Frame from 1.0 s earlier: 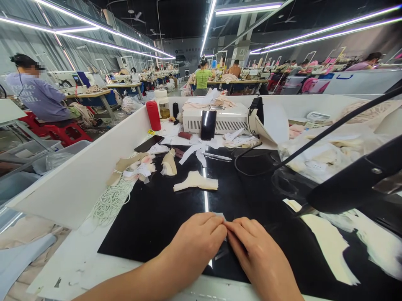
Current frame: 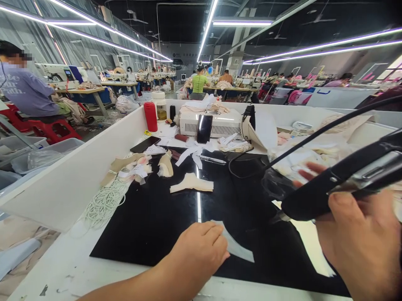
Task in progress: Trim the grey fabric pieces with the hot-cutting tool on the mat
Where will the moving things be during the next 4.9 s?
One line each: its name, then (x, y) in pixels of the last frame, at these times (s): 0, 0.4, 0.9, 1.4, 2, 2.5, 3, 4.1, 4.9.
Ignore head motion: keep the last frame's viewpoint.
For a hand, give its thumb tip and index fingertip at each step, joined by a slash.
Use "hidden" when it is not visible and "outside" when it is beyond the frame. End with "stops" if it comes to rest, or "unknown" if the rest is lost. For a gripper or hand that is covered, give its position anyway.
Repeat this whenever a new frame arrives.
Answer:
black hot-cutting tool: (349, 180) (307, 179) (285, 178) (279, 177) (273, 178) (289, 176) (367, 210) (380, 221) (282, 203)
sheer grey fabric piece: (229, 241) (229, 242) (229, 242) (229, 243) (228, 242) (229, 242) (224, 239) (225, 238) (212, 232)
left hand: (231, 252)/(220, 248) (228, 253)/(220, 246) (230, 254)/(221, 247) (232, 253)/(222, 245) (233, 253)/(223, 246) (234, 259)/(224, 246) (229, 271)/(227, 245) (227, 261)/(226, 243) (185, 241)/(189, 224)
right hand: (321, 178)/(319, 161) (270, 187)/(274, 168) (252, 185)/(262, 170) (250, 183)/(257, 169) (244, 184)/(251, 170) (256, 182)/(266, 168) (313, 212)/(315, 190) (311, 220)/(318, 197) (242, 202)/(252, 183)

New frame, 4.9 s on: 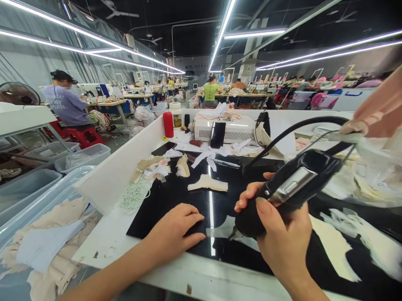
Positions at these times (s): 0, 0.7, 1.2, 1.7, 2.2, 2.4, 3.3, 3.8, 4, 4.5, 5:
black hot-cutting tool: (288, 191) (269, 185) (267, 187) (265, 187) (262, 185) (258, 185) (266, 191) (309, 187) (309, 187) (291, 184) (293, 187)
sheer grey fabric piece: (227, 229) (225, 236) (224, 238) (222, 238) (221, 239) (221, 238) (220, 240) (232, 238) (233, 238) (232, 239) (230, 241)
left hand: (201, 235)/(205, 221) (209, 240)/(209, 235) (209, 239)/(208, 239) (207, 245)/(211, 241) (207, 247)/(211, 241) (206, 247)/(210, 241) (204, 244)/(211, 241) (218, 237)/(225, 230) (221, 248)/(236, 228) (217, 258)/(233, 231) (218, 264)/(235, 229)
right hand: (254, 193)/(264, 180) (234, 191)/(247, 178) (232, 193)/(245, 180) (231, 195)/(244, 181) (227, 193)/(240, 182) (227, 192)/(239, 182) (234, 197)/(245, 185) (267, 187)/(285, 177) (265, 188)/(280, 178) (253, 189)/(267, 177) (250, 195)/(262, 181)

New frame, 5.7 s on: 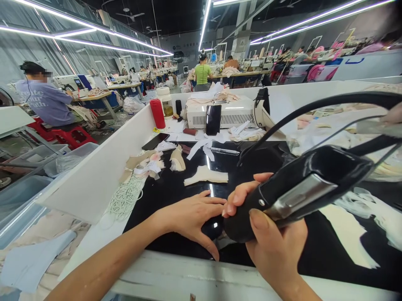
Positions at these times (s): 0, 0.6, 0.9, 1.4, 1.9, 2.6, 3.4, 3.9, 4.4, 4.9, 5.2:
black hot-cutting tool: (298, 191) (362, 174) (343, 170) (323, 164) (330, 172) (348, 190) (343, 191) (350, 182) (358, 197) (363, 198) (355, 198)
sheer grey fabric piece: (225, 240) (230, 221) (229, 212) (231, 219) (232, 220) (233, 220) (238, 227) stops
left hand: (221, 263)/(239, 224) (208, 209)/(207, 212) (218, 208)/(222, 201) (244, 254)/(239, 211) (244, 255)/(241, 211) (243, 250)/(242, 211) (234, 240)/(240, 229) (235, 236)/(243, 230) (233, 256)/(245, 233) (233, 260)/(247, 233) (232, 260)/(248, 234)
right hand: (248, 204)/(257, 181) (294, 180)/(312, 166) (279, 177)/(298, 164) (270, 172)/(288, 161) (274, 182)/(289, 167) (287, 197)/(299, 179) (283, 197)/(296, 178) (284, 188)/(302, 172) (290, 203)/(304, 181) (294, 202)/(309, 181) (283, 197)/(302, 181)

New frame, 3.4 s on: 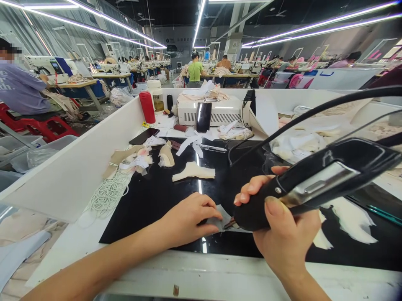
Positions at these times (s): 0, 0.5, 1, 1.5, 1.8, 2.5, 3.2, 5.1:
black hot-cutting tool: (311, 182) (317, 175) (321, 188) (326, 188) (320, 188) (346, 192) (346, 186) (381, 158)
sheer grey fabric piece: (222, 220) (225, 218) (224, 218) (225, 218) (224, 218) (225, 223) (230, 224) (218, 224)
left hand: (218, 232)/(224, 222) (219, 228)/(226, 223) (216, 247)/(228, 225) (216, 251)/(230, 225) (215, 251)/(230, 226) (221, 249)/(220, 233) (226, 261)/(232, 237) (216, 217)/(218, 217)
right hand: (262, 190)/(274, 173) (264, 182)/(279, 168) (268, 195)/(281, 176) (271, 194)/(285, 176) (262, 190)/(279, 175) (282, 192)/(297, 175) (282, 189)/(296, 174) (228, 206)/(221, 194)

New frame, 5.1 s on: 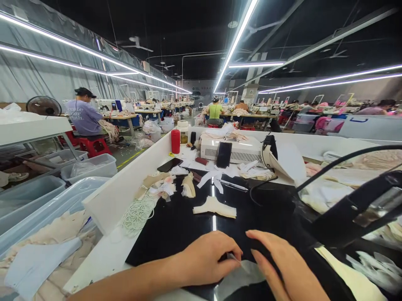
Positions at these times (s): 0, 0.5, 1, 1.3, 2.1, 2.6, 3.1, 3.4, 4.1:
sheer grey fabric piece: (242, 276) (224, 218) (215, 203) (213, 205) (214, 205) (219, 208) (213, 204) stops
left hand: (239, 267)/(242, 267) (225, 228)/(220, 209) (206, 203)/(207, 204) (206, 208)/(206, 211) (207, 207)/(208, 209) (212, 211)/(216, 211) (268, 289)/(272, 292) outside outside
right hand: (254, 255)/(245, 237) (238, 222)/(235, 225) (224, 201)/(221, 206) (222, 206)/(219, 210) (234, 221)/(229, 216) unknown

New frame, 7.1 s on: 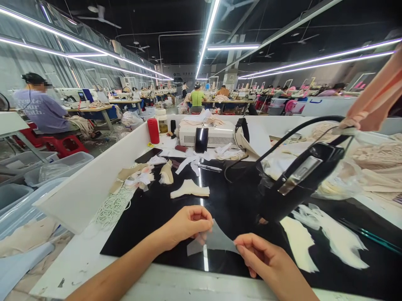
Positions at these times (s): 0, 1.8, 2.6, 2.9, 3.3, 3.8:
sheer grey fabric piece: (214, 238) (220, 250) (216, 237) stops
left hand: (218, 226)/(210, 226) (209, 221)/(211, 223) (204, 235)/(215, 237) stops

